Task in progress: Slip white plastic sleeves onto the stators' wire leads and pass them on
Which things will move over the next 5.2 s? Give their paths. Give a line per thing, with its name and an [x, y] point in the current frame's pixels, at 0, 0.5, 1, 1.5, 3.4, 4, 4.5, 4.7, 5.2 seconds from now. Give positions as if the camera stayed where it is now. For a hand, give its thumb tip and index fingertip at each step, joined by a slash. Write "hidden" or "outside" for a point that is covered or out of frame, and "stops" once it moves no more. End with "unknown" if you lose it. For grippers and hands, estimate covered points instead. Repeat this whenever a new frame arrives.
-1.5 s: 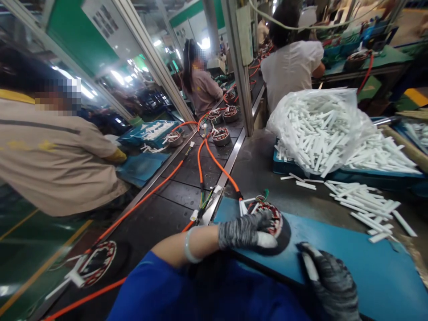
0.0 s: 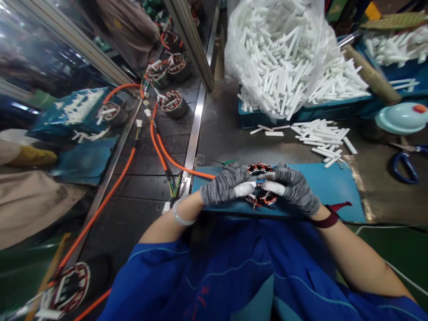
copper-wound stator with orange cable: [261, 185] [265, 183] [253, 179] [247, 178] stops
white plastic sleeve: hidden hidden hidden hidden [275, 132] [289, 166] [271, 169] [269, 173] [269, 169]
left hand: [254, 184]/[253, 181] [273, 190]/[265, 180] [240, 190]/[243, 176] [248, 193]/[252, 174] [234, 191]/[249, 187] [236, 189]/[250, 180] [238, 188]/[250, 177] [240, 184]/[253, 174] [241, 186]/[254, 176]
right hand: [261, 182]/[255, 178] [283, 183]/[281, 177] [277, 184]/[278, 180] [318, 154]/[317, 154] [276, 136]/[274, 134] [288, 170]/[283, 163] [268, 174]/[261, 168] [273, 172]/[265, 176] [268, 165]/[279, 187]

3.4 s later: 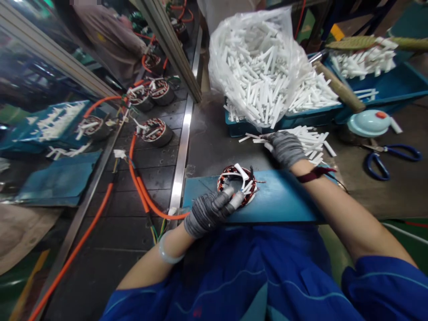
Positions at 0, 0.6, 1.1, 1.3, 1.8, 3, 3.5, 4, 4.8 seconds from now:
white plastic sleeve: [262, 140] [277, 173] [261, 177] [259, 181] [259, 177] [261, 176] stops
white plastic sleeve: hidden hidden hidden hidden hidden [263, 144] [263, 144] [277, 160] [259, 197]
left hand: [226, 202]/[240, 196] [228, 199]/[241, 189] [230, 198]/[241, 186] [232, 194]/[244, 182] [232, 196]/[245, 185] [246, 203]/[248, 191] [248, 203]/[252, 183] [248, 202]/[253, 192] [248, 202]/[252, 195]
right hand: [263, 144]/[262, 142] [276, 177]/[271, 171] [258, 182]/[252, 177] [262, 180]/[256, 183] [257, 173]/[270, 193] [256, 196]/[254, 202] [268, 148]/[268, 142] [279, 172]/[276, 159] [257, 189]/[254, 210]

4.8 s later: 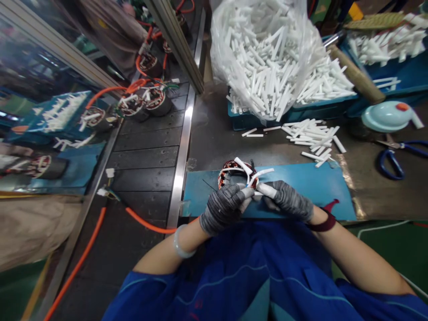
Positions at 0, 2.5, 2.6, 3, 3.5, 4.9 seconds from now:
copper-wound stator with orange cable: [237, 180] [74, 228] stops
copper-wound stator with orange cable: hidden hidden [151, 112] [159, 144] [200, 179] [255, 189]

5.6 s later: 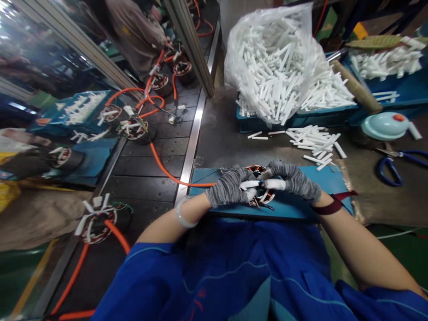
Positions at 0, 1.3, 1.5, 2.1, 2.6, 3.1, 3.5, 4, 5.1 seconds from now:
copper-wound stator with orange cable: [259, 185] [258, 188] [258, 186] [240, 175] stops
white plastic sleeve: hidden hidden hidden hidden hidden hidden [272, 158] [277, 179] [260, 192]
handful of white plastic sleeves: hidden hidden hidden [278, 85] [266, 111] [262, 152] stops
left hand: [254, 190]/[249, 189] [272, 187]/[265, 182] [257, 205]/[260, 174] [252, 190]/[249, 167] [239, 192]/[239, 180] [240, 194]/[242, 182] [241, 190]/[250, 181] [240, 190]/[246, 184] [240, 194]/[249, 189]
right hand: [263, 185]/[258, 181] [274, 183]/[275, 177] [273, 198]/[276, 183] [263, 98]/[269, 76] [257, 114]/[259, 106] [268, 153]/[267, 150] [274, 157]/[273, 153] [274, 182]/[271, 179] [274, 188]/[267, 179]

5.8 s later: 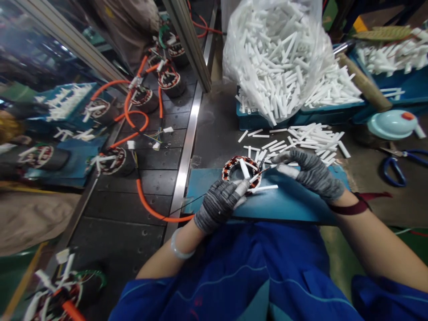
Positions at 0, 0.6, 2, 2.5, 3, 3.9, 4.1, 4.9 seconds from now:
copper-wound stator with orange cable: [241, 177] [240, 176] [66, 250] [93, 282] stops
copper-wound stator with orange cable: [116, 162] [116, 162] [116, 162] [100, 183] [156, 188] [250, 197] stops
white plastic sleeve: [282, 165] [258, 170] hidden hidden hidden hidden hidden hidden
left hand: [246, 195]/[248, 183] [243, 195]/[250, 183] [140, 218]/[120, 218] [133, 164]/[121, 165] unknown
right hand: [278, 167]/[275, 162] [252, 173]/[252, 178] [285, 196]/[280, 189] [284, 197]/[278, 190] [281, 193]/[276, 187] [270, 202]/[256, 193] [260, 198]/[246, 191] [255, 199]/[250, 191]

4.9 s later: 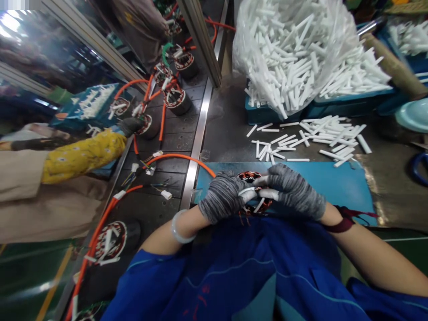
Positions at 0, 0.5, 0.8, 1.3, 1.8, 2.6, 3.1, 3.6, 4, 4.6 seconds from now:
copper-wound stator with orange cable: [254, 193] [253, 194] [249, 185] [250, 181] [250, 180] [250, 176] stops
white plastic sleeve: [298, 160] [298, 160] [298, 160] [294, 183] [281, 184] [273, 173] [300, 167] [289, 171] [279, 175] [271, 175]
left hand: [253, 193]/[244, 193] [246, 215]/[254, 185] [244, 205]/[242, 184] [241, 201]/[247, 190] [241, 200]/[250, 192] [249, 193]/[259, 181] stops
right hand: [261, 192]/[256, 184] [272, 204]/[273, 196] [274, 187]/[272, 182] [294, 185]/[290, 178] [283, 189]/[275, 186] [279, 172]/[274, 169] [298, 170]/[296, 166] [292, 175]/[290, 169] [284, 175]/[279, 181] [275, 166]/[279, 182]

